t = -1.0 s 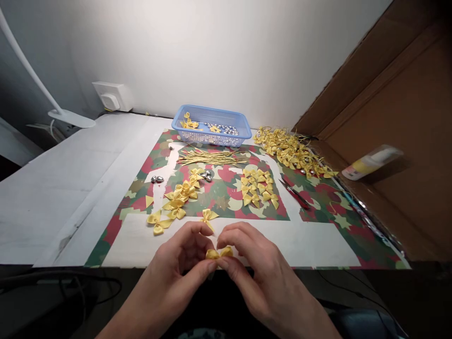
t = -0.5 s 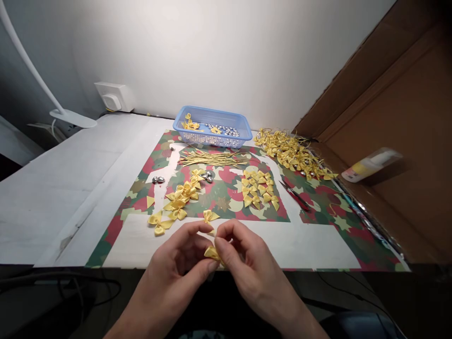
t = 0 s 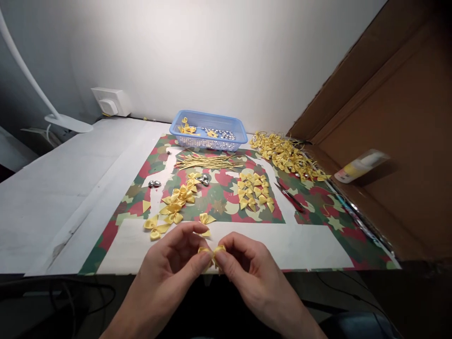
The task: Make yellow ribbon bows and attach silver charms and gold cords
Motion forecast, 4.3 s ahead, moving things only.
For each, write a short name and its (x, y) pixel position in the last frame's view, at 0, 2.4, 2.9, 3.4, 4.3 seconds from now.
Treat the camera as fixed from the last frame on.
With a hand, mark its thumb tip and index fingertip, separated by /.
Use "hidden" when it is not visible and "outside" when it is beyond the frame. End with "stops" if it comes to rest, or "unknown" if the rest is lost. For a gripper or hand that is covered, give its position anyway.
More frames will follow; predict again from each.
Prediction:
yellow ribbon bow: (213, 254) (258, 217) (264, 212) stops
yellow ribbon bow: (206, 220) (206, 220) (206, 220) (206, 220) (202, 240)
left hand: (209, 246)/(206, 230) (197, 240)/(197, 241) (218, 252)/(224, 246) (238, 267)/(258, 270) (188, 237)/(190, 227)
right hand: (214, 245)/(218, 264) (261, 218)/(252, 219) (270, 211)/(259, 210) (267, 209)/(260, 210) (210, 223)/(213, 236)

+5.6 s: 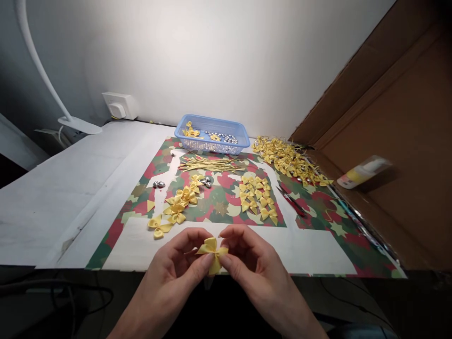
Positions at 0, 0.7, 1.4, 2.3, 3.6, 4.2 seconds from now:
yellow ribbon bow: (213, 252) (215, 257) (217, 255) (216, 259) (250, 216) (250, 216)
left hand: (216, 247)/(213, 240) (211, 248)/(210, 247) (210, 251)/(205, 232) (216, 259)/(210, 235) (216, 243)/(217, 231) (189, 252)/(194, 262)
right hand: (220, 252)/(219, 240) (222, 254)/(219, 239) (225, 250)/(220, 257) (224, 240)/(219, 238) (266, 211)/(263, 211) (186, 219)/(185, 220)

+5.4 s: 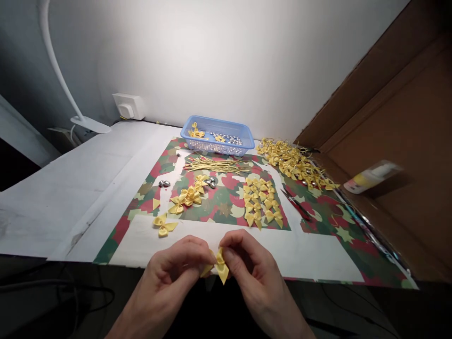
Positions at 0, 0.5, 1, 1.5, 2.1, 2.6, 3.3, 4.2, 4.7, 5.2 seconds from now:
yellow ribbon bow: (218, 264) (223, 263) (220, 259) (221, 270) (220, 274) (221, 270) (220, 266) (224, 261) (224, 268) (222, 273)
left hand: (208, 256)/(215, 271) (221, 258)/(226, 253) (217, 265)/(219, 249) (209, 265)/(215, 282) (213, 264)/(209, 283) (211, 264)/(216, 276) (220, 264)/(216, 262) (220, 263)/(222, 263) (220, 251)/(218, 273) (221, 249)/(218, 278)
right hand: (224, 245)/(221, 256) (226, 256)/(225, 255) (230, 263)/(222, 259) (236, 266)/(223, 275) (235, 269)/(237, 283) (233, 265)/(231, 276) (235, 263)/(232, 270) (228, 251)/(226, 273) (228, 255)/(230, 284) (226, 252)/(230, 281)

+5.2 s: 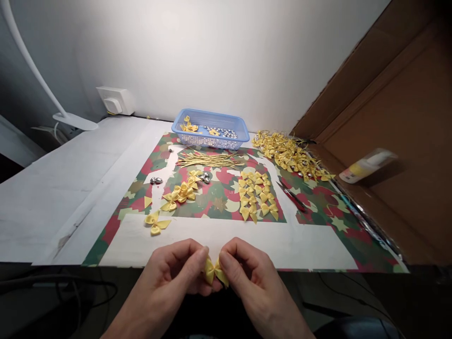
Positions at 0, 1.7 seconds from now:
yellow ribbon bow: (215, 270) (270, 224)
right hand: (218, 248)/(223, 278) (284, 221)/(283, 223)

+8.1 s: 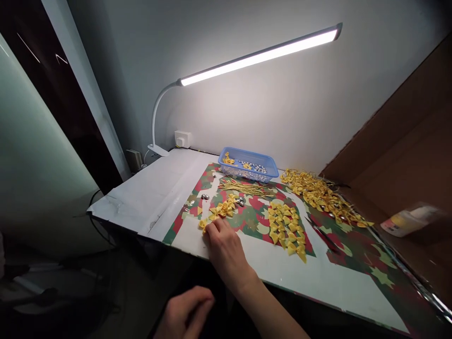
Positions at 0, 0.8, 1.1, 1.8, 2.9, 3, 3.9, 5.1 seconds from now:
yellow ribbon bow: (206, 226) (271, 304) (270, 255) (261, 253) (254, 245) (255, 247) (279, 250) hidden
left hand: (216, 302)/(215, 312) (264, 285)/(258, 274) (269, 242)/(268, 240) (266, 249)/(259, 253) (265, 252)/(261, 236) (265, 253)/(261, 237) (262, 246)/(261, 246) (257, 243)/(257, 248)
right hand: (208, 232)/(204, 239) (295, 288)/(273, 276) (280, 249)/(271, 246) (268, 247)/(269, 254) (261, 244)/(261, 250) (259, 243)/(260, 249) (288, 248)/(285, 251) (249, 197)/(249, 195)

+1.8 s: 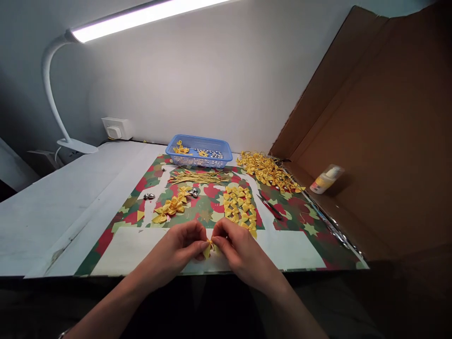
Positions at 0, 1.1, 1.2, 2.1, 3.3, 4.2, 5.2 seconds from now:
yellow ribbon bow: (210, 247) (203, 239) (205, 240) (231, 235) hidden (215, 188) (215, 188)
yellow ribbon bow: hidden (179, 202) (179, 202) (179, 202) (179, 202) (182, 198) (203, 231)
left hand: (214, 241)/(207, 247) (214, 243)/(211, 227) (215, 245)/(212, 228) (212, 237)/(212, 238) (205, 237)/(207, 242) (203, 237)/(205, 241) (202, 223)/(202, 221)
right hand: (217, 237)/(218, 245) (211, 236)/(210, 243) (209, 235)/(209, 242) (239, 230)/(236, 234) (201, 187)/(202, 185) (179, 201)/(182, 197) (212, 219)/(202, 212)

